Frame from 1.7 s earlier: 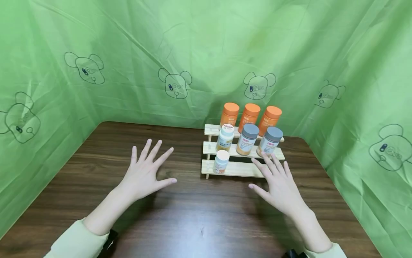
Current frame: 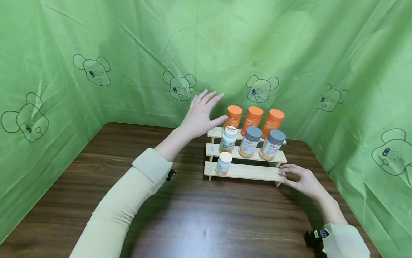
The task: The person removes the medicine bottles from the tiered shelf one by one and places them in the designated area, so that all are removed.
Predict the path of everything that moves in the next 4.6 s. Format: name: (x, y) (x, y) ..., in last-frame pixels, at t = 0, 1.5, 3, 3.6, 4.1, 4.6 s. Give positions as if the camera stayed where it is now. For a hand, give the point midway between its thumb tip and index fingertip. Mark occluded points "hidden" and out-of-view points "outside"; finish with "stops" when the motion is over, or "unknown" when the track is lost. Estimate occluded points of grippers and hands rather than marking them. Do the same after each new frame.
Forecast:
orange medicine bottle: (233, 118) (233, 118) (217, 115) (202, 115) (191, 123) (189, 131)
left hand: (225, 105) (235, 110) (218, 103) (201, 105) (190, 113) (187, 122)

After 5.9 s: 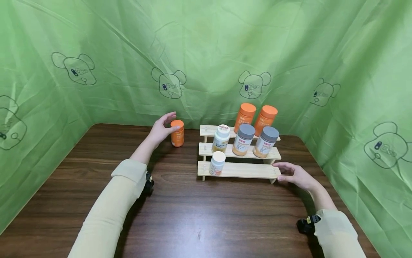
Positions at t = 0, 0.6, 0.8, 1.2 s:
left hand: (176, 119) (185, 107) (190, 103) (203, 97)

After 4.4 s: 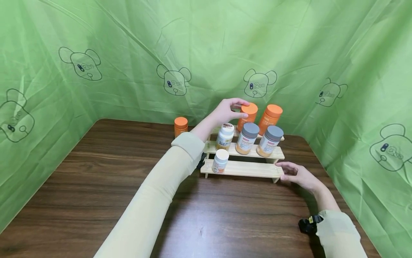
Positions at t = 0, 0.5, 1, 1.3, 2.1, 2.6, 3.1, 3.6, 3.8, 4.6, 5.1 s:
orange medicine bottle: (247, 116) (244, 116) (240, 114) (237, 110) (231, 106) (224, 100) (213, 102) (200, 108) (195, 111) (175, 120) (167, 124)
left hand: (249, 109) (246, 109) (242, 105) (240, 100) (233, 94) (225, 89) (214, 90) (199, 97) (193, 101) (172, 111) (163, 115)

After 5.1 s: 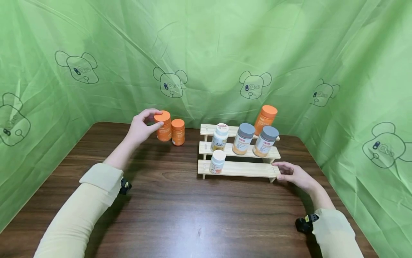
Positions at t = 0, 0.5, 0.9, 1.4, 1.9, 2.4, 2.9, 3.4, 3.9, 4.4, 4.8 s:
left hand: (159, 117) (156, 119) (158, 120) (158, 123) (158, 124) (158, 124) (159, 118) (167, 112) (180, 109) (194, 103) (205, 98)

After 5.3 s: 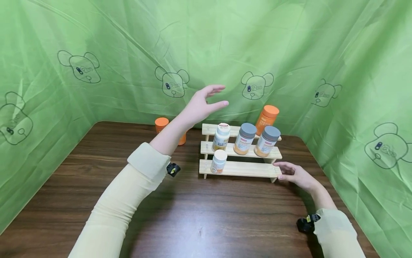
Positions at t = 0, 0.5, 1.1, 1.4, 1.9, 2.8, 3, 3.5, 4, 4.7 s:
orange medicine bottle: (268, 118) (268, 118) (268, 118) (268, 118) (268, 118) (268, 118) (268, 117) (268, 117) (266, 115) (263, 107)
left hand: (226, 93) (246, 92) (263, 95) (267, 96) (270, 100) (272, 109) (272, 110) (271, 112) (271, 110) (271, 97)

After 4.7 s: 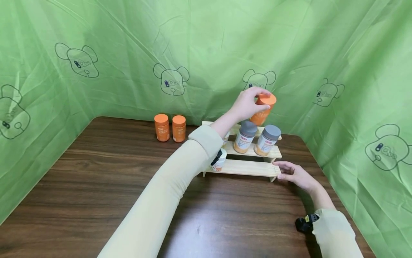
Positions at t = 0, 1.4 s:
orange medicine bottle: (263, 110) (248, 105)
left hand: (271, 100) (255, 90)

